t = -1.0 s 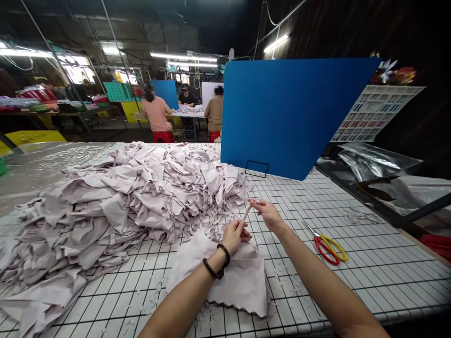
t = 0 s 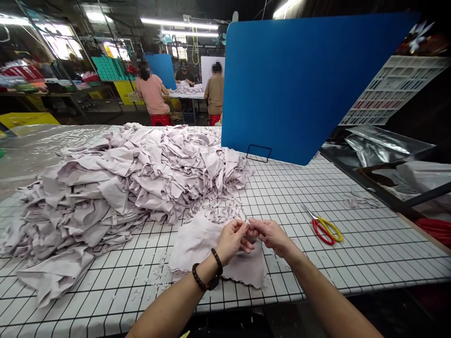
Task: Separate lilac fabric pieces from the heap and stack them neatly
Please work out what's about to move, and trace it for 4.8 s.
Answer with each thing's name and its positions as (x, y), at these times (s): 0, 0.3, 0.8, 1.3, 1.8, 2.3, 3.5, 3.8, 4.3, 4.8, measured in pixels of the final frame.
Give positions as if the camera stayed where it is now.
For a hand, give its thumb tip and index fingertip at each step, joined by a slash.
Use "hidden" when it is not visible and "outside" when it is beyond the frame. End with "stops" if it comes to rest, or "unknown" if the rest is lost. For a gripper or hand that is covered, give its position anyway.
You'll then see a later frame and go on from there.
lilac scalloped fabric piece with straps: (224, 252) (223, 252) (223, 253) (222, 253) (223, 253) (223, 254) (216, 258) (214, 262) (213, 259) (215, 258)
left hand: (249, 224)/(249, 229) (244, 237)/(241, 236) (235, 242)/(234, 241) (235, 241)/(234, 242) (235, 241)/(233, 244) (210, 232)/(210, 228) (197, 222)/(209, 220) (195, 216)/(203, 214) (198, 216)/(208, 215) (204, 237)/(202, 231)
right hand: (252, 219)/(251, 230) (249, 229)/(249, 232) (243, 234)/(242, 239) (241, 236)/(242, 240) (238, 237)/(239, 239) (215, 211)/(205, 208) (211, 208)/(205, 205) (207, 236)/(197, 220) (204, 231)/(208, 230) (207, 228)/(213, 221)

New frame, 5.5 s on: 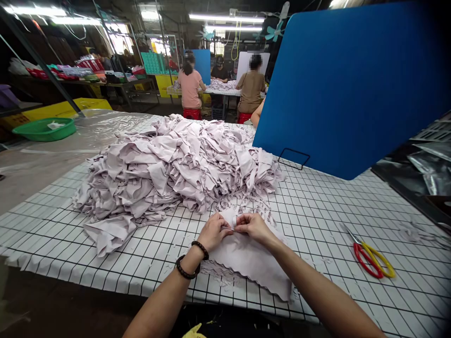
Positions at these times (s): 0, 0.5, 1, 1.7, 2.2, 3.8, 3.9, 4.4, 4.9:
lilac scalloped fabric piece with straps: hidden hidden hidden hidden (255, 162) (259, 200) (255, 199) (253, 194) (262, 178)
right hand: (235, 230)/(237, 225) (235, 229)/(237, 225) (232, 226)/(235, 222) (247, 217)/(242, 209) (253, 162)/(252, 163) (267, 182)/(263, 182) (265, 181)/(262, 176) (264, 180)/(255, 174) (281, 146)/(276, 141)

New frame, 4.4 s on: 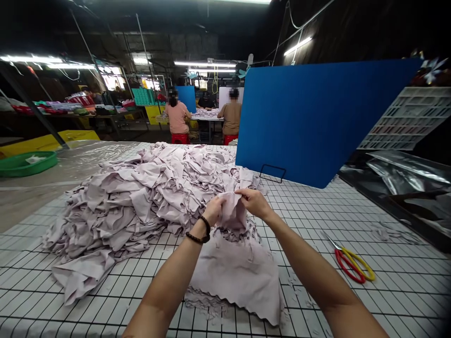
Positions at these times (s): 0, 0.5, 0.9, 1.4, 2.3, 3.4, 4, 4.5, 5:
lilac scalloped fabric piece with straps: (233, 211) (240, 195) (241, 199) (240, 214) (232, 271) stops
left hand: (226, 198)/(227, 197) (237, 210)/(230, 209) (216, 205)/(216, 202) (208, 197)/(213, 192) (191, 277)/(199, 272) (251, 271)/(258, 258) (250, 267)/(257, 258) (251, 268)/(259, 259) (250, 254)/(254, 248)
right hand: (241, 197)/(233, 192) (249, 166)/(245, 162) (269, 177)/(264, 171) (279, 212)/(274, 211) (277, 313)/(267, 300) (254, 214)/(254, 213) (254, 205)/(255, 204) (257, 211)/(254, 214) (261, 220)/(259, 220)

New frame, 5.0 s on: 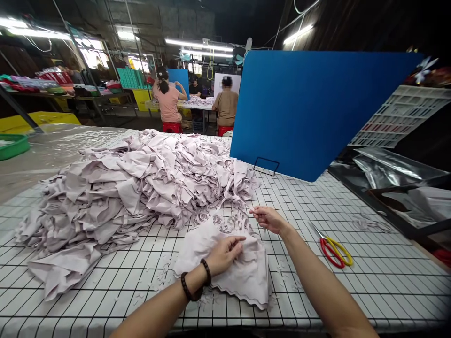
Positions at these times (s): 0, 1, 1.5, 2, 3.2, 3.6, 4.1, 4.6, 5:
left hand: (243, 245)/(247, 239) (243, 203)/(242, 208) (242, 202)/(241, 209) (243, 202)/(241, 206) (242, 201)/(240, 201) (247, 198)/(259, 209) (242, 218)/(245, 220) (252, 235)/(252, 232) (252, 237)/(254, 237)
right hand: (255, 213)/(253, 212) (244, 207)/(243, 209) (243, 205)/(243, 207) (242, 203)/(243, 205) (255, 196)/(255, 197) (258, 195)/(258, 193) (270, 210)/(268, 209) (272, 185)/(271, 186) (274, 179)/(275, 181)

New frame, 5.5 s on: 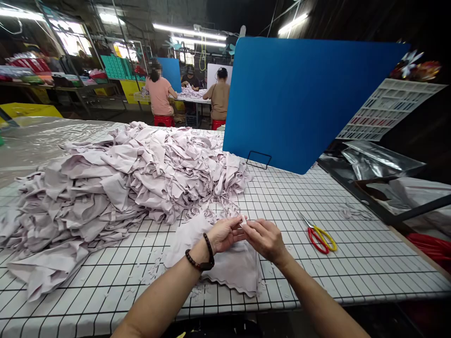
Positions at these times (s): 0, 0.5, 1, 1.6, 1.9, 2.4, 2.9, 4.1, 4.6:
left hand: (241, 215)/(244, 219) (245, 223)/(242, 218) (237, 240)/(233, 233) (231, 244)/(229, 240) (231, 245)/(227, 242) (229, 240)/(224, 240) (231, 244)/(226, 242) (204, 232)/(208, 224) (205, 232)/(208, 224)
right hand: (247, 232)/(241, 228) (250, 231)/(248, 230) (243, 231)/(243, 233) (238, 240)/(236, 242) (237, 240)/(234, 244) (231, 235)/(229, 239) (231, 238)/(232, 239) (209, 195)/(214, 197) (210, 212)/(202, 210)

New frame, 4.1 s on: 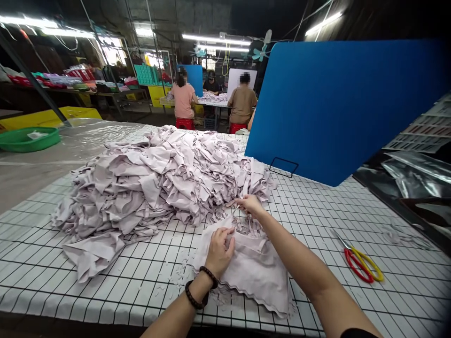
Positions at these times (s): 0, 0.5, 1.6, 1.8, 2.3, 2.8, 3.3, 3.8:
left hand: (232, 239)/(236, 231) (233, 239)/(236, 231) (224, 219)/(235, 225) (227, 220)/(231, 222) (231, 217)/(236, 219) (237, 236)/(237, 233) (239, 237)/(239, 241) (237, 236)/(237, 242)
right hand: (235, 200)/(239, 203) (235, 218)/(228, 215) (232, 221)/(232, 224) (230, 237)/(222, 235) (232, 237)/(236, 238) (230, 225)/(236, 227) (236, 223)/(239, 226) (237, 222)/(239, 221)

